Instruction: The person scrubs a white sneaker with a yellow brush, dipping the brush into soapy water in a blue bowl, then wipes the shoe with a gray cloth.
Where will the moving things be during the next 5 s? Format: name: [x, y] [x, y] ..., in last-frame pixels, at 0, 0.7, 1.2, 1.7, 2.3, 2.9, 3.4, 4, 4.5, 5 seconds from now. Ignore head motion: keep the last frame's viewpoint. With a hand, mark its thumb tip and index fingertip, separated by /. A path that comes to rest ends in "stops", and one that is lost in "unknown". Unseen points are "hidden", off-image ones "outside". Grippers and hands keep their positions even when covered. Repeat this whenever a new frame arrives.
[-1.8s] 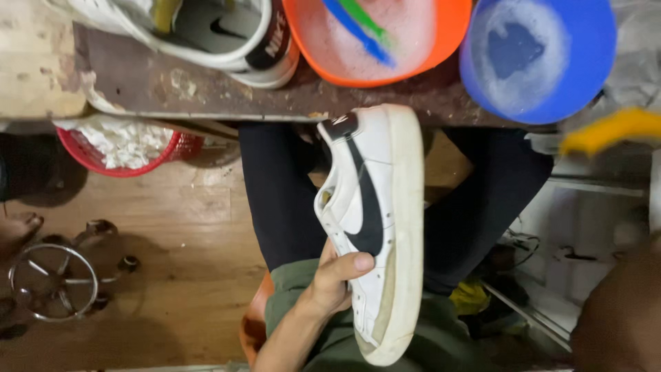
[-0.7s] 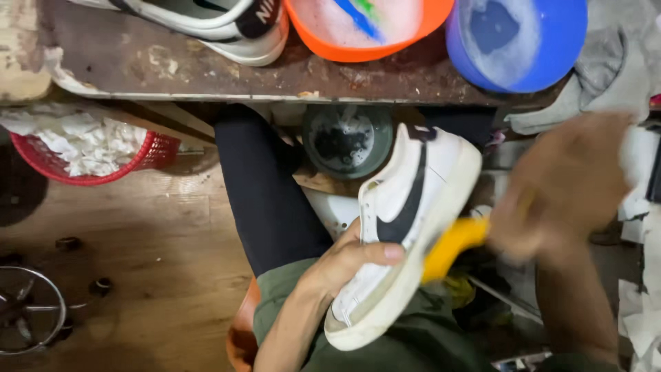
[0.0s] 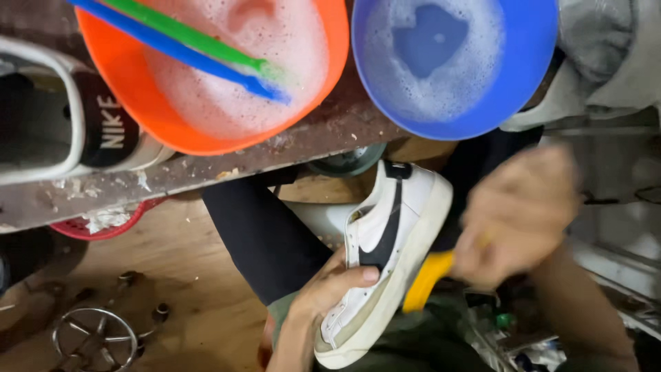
white sneaker with black swoosh: [386, 256] [390, 245] [385, 238] [381, 228] [371, 238] [362, 229] [363, 234] [365, 234] [364, 232] [371, 234]
yellow brush: [440, 265] [422, 294] [408, 325] [387, 336] [439, 283] [402, 325] [393, 349] [412, 314] [424, 285] [424, 291]
left hand: [373, 276]/[375, 238] [387, 266]/[390, 235] [380, 255]/[382, 228] [380, 239]/[384, 223] [371, 245]/[376, 220] [366, 259]/[371, 230] [377, 264]/[371, 224] [382, 264]/[375, 226] [382, 260]/[375, 228] [379, 268]/[380, 228]
right hand: [470, 230]/[492, 231] [464, 247]/[491, 225] [454, 274]/[470, 256] [431, 290]/[452, 287] [414, 285]/[477, 255] [394, 312]/[444, 299] [431, 321]/[468, 335] [426, 312]/[459, 319] [441, 281]/[472, 295] [439, 284]/[471, 293]

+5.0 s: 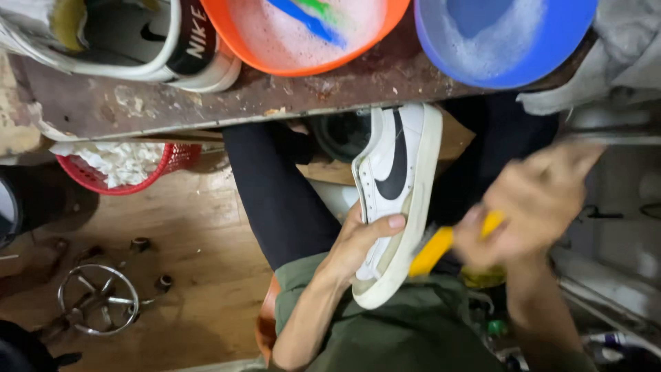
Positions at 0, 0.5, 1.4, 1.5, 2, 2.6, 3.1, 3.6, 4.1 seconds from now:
white sneaker with black swoosh: [397, 199] [396, 196] [400, 207] [397, 212] [372, 228] [342, 247] [349, 239] [340, 234] [358, 240]
yellow brush: [452, 236] [443, 255] [451, 269] [437, 283] [401, 316] outside [371, 367] [371, 362] [393, 331]
left hand: [403, 227]/[404, 198] [404, 223]/[402, 197] [409, 232]/[403, 199] [408, 234]/[404, 199] [382, 254]/[378, 211] [349, 282]/[354, 230] [357, 271]/[358, 220] [351, 253]/[351, 206] [362, 271]/[369, 223]
right hand: [468, 226]/[496, 240] [468, 239]/[493, 254] [474, 268]/[498, 286] [474, 257]/[495, 268] [438, 285]/[462, 261] [391, 368]/[421, 367] [406, 344]/[436, 351] [401, 353]/[434, 357] [417, 311]/[444, 325]

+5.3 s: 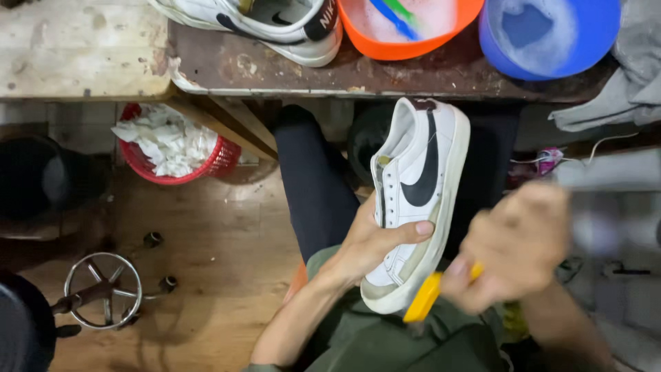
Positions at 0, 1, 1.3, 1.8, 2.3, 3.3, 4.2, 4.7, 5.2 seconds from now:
white sneaker with black swoosh: [419, 202] [421, 203] [414, 197] [415, 194] [425, 209] [428, 218] [423, 212] [418, 207] [418, 203]
yellow brush: [440, 281] [457, 272] [464, 247] [469, 232] [496, 212] [475, 246] [475, 222] [473, 210] [483, 208]
left hand: [430, 230]/[420, 197] [426, 228]/[426, 193] [425, 226]/[420, 196] [423, 226]/[421, 191] [410, 246]/[430, 210] [415, 261]/[434, 215] [413, 253]/[424, 219] [409, 248]/[417, 219] [413, 243]/[420, 199]
right hand: [471, 246]/[498, 264] [483, 255]/[502, 273] [490, 251]/[522, 267] [497, 230]/[519, 242] [524, 205]/[547, 224] [512, 226]/[536, 235] [499, 230]/[523, 206] [480, 221]/[517, 186] [510, 206]/[534, 225]

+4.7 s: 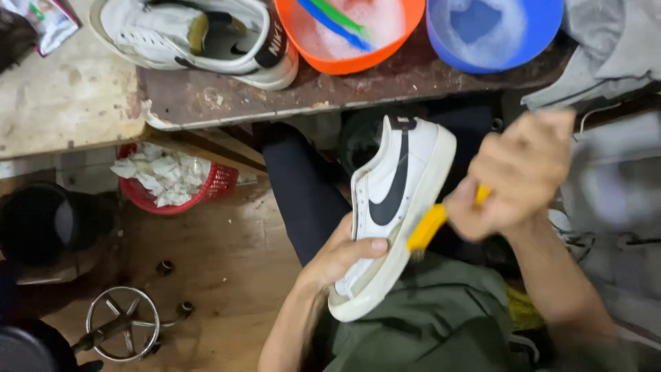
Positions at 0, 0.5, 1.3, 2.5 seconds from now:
yellow brush: [444, 212] [440, 213] [433, 262] [438, 226]
left hand: [387, 257]/[396, 225] [386, 252]/[394, 206] [393, 253]/[399, 206] [385, 264]/[398, 212]
right hand: [451, 222]/[482, 183] [464, 209]/[487, 224] [463, 225]/[508, 185] [477, 197]/[504, 210]

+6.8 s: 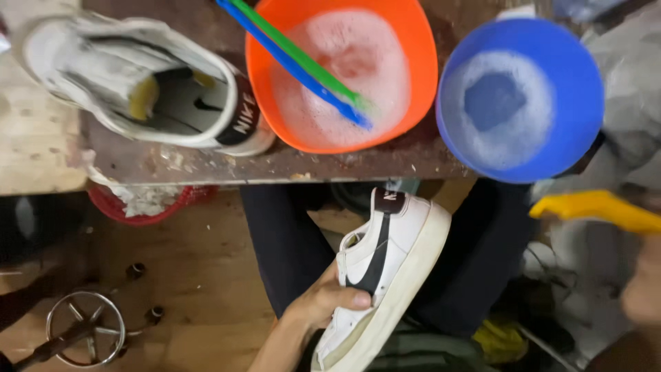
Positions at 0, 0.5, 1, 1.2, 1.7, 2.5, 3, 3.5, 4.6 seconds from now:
white sneaker with black swoosh: [380, 279] [375, 280] [378, 272] [382, 271] [396, 253] [406, 254] [404, 256] [393, 259] [397, 254]
yellow brush: [604, 207] [460, 247] [460, 236] [466, 234] [483, 235] [504, 244] [498, 258] [481, 266] [449, 269]
left hand: [367, 308]/[381, 249] [379, 287]/[383, 261] [386, 275]/[384, 258] [387, 272]/[382, 253] [406, 256]/[401, 239] [415, 255]/[410, 234] [410, 264]/[408, 254] [398, 267]/[398, 252] [410, 257]/[410, 244]
right hand: [597, 234]/[594, 231] [481, 227]/[499, 247] [484, 225]/[495, 251] [480, 230]/[497, 241] [510, 233]/[525, 251] [537, 225]/[554, 252] [532, 241]/[549, 265] [511, 246]/[532, 266] [479, 244]/[495, 258]

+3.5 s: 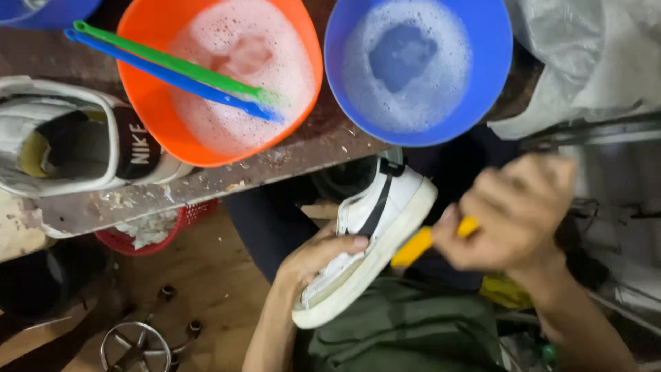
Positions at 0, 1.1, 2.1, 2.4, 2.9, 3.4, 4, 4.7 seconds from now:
white sneaker with black swoosh: [366, 240] [364, 235] [356, 238] [354, 233] [356, 232] [347, 237] [358, 246] [365, 231]
yellow brush: [431, 236] [402, 245] [398, 231] [415, 198] [426, 192] [440, 193] [457, 226] [427, 214]
left hand: [366, 248]/[374, 230] [374, 237]/[379, 221] [364, 237]/[371, 225] [365, 229]/[372, 223] [366, 237]/[373, 224] [350, 247]/[351, 216] [347, 248]/[373, 260] [361, 236]/[367, 231]
right hand: [456, 208]/[483, 224] [426, 213]/[449, 222] [413, 210]/[438, 221] [428, 201]/[449, 213] [439, 197]/[454, 211] [460, 196]/[476, 210] [487, 199]/[506, 216] [437, 186]/[465, 202]

